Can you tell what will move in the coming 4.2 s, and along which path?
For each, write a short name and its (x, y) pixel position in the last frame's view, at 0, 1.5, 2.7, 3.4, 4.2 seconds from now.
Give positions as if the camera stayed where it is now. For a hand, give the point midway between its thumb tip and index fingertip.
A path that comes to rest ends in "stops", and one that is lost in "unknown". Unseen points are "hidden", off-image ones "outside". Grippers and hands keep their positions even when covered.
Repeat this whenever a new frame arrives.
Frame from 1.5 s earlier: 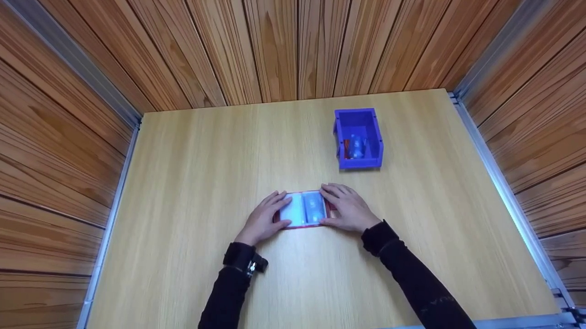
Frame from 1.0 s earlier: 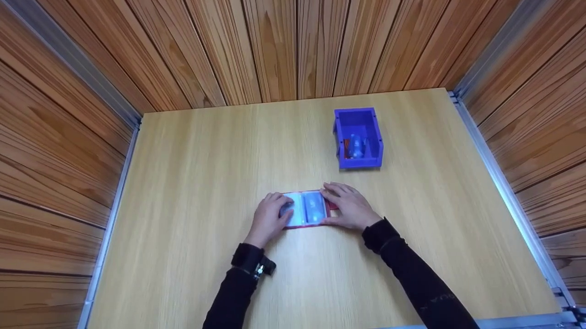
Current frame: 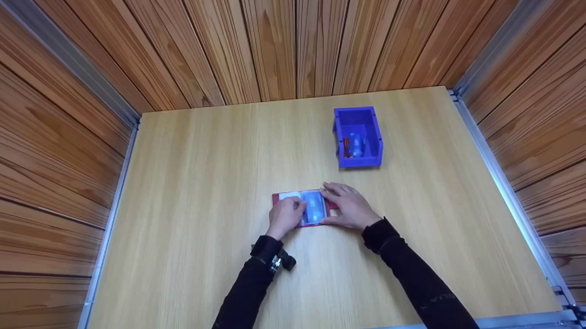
blue card: (313, 207) (312, 207) (289, 205) (278, 206) (291, 201)
left hand: (309, 207) (310, 208) (285, 207) (274, 208) (287, 204)

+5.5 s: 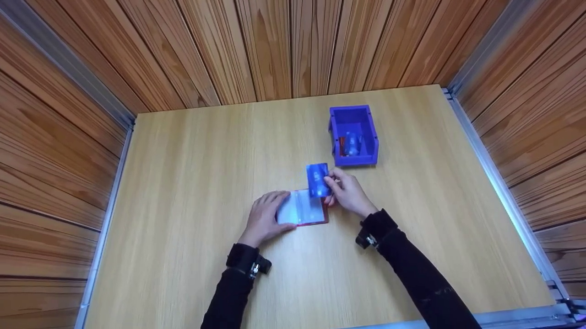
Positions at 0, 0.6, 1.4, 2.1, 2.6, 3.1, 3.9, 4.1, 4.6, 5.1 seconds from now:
blue card: (318, 180) (356, 140) (354, 145) stops
right hand: (330, 182) (367, 146) (368, 143) (363, 148) (360, 156) (350, 154) (320, 207) (320, 208) (318, 207) (315, 203)

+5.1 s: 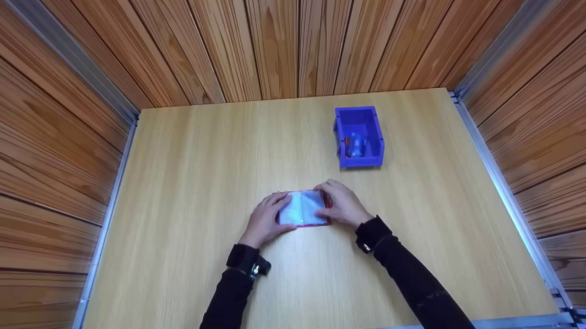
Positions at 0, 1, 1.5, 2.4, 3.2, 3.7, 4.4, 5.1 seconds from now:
left hand: (297, 212) (297, 208) (295, 211) (295, 211) (303, 207) (306, 207) (311, 209) (298, 208)
right hand: (319, 203) (310, 214) (308, 214) (325, 209) stops

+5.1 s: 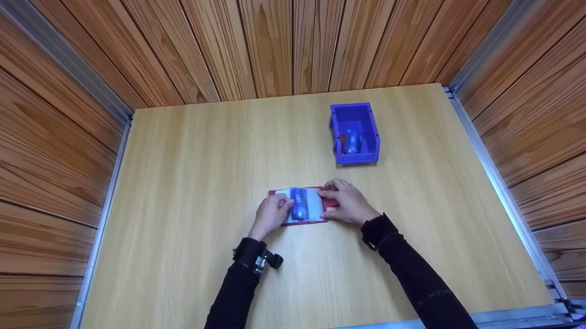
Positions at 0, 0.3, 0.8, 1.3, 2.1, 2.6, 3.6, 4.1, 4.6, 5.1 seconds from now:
blue card: (299, 204) (284, 202) (283, 201) (288, 200) (301, 198) (317, 181) (360, 130) (356, 136) (352, 141) (348, 142)
left hand: (295, 206) (281, 205) (279, 204) (283, 203) (297, 202) (294, 202) (294, 207) stops
right hand: (322, 205) (322, 204) (323, 204) (323, 204) (313, 197) (330, 180) (374, 135) (368, 137) (363, 141) (361, 147)

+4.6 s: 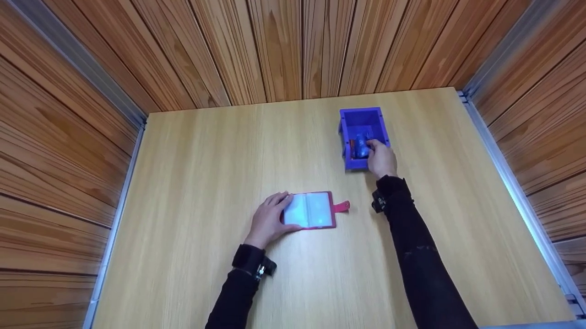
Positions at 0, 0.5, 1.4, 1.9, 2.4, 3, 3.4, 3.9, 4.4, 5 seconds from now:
right hand: (373, 146) (370, 152) (330, 204) (327, 211) (327, 212) (320, 197) (314, 208) (310, 213) (318, 211) (328, 210)

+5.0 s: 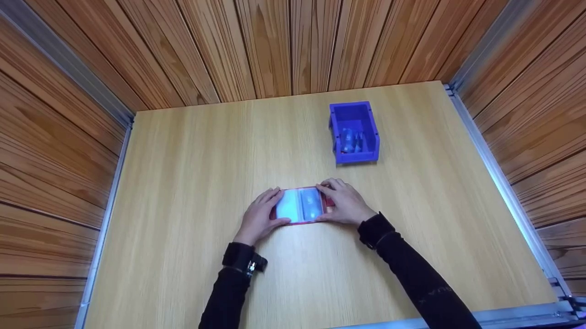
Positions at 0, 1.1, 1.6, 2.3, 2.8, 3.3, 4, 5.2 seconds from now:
blue card: (311, 205) (311, 205) (311, 205) (311, 205) (311, 204) (308, 205) (290, 204) (285, 200)
left hand: (291, 206) (292, 201) (302, 203) (306, 206) (307, 206) (305, 206) (286, 206) (281, 203)

